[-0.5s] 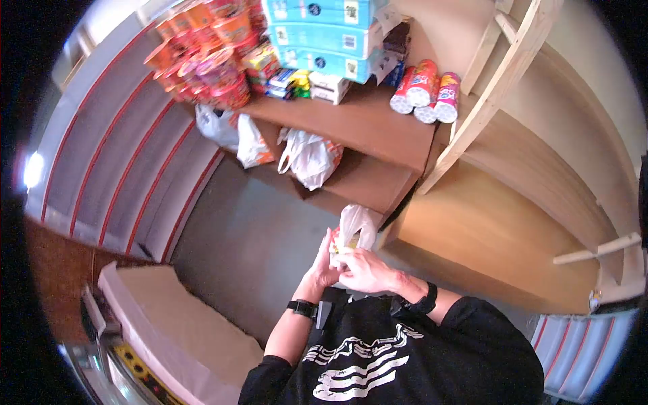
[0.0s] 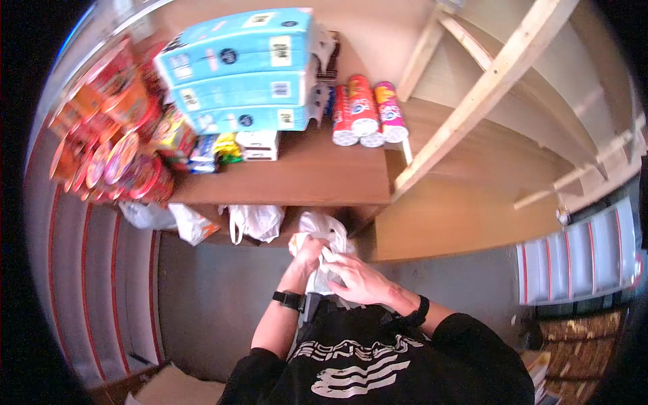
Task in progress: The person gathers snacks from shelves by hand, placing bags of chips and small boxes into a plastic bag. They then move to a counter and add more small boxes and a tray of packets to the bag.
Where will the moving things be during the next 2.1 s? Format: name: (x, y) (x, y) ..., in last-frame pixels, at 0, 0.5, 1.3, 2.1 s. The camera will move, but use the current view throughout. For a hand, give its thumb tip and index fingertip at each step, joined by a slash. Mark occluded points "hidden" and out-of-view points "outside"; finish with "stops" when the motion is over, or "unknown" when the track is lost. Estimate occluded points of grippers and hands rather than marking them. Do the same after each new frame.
white plastic bag of snacks: (324, 246) (324, 218) stops
left hand: (326, 241)/(329, 239) (301, 204)/(305, 201) (300, 203)/(306, 202) (293, 298)/(291, 299)
right hand: (334, 283)/(328, 270) (396, 311)/(398, 304) (416, 354)/(412, 353) (431, 324)/(427, 325)

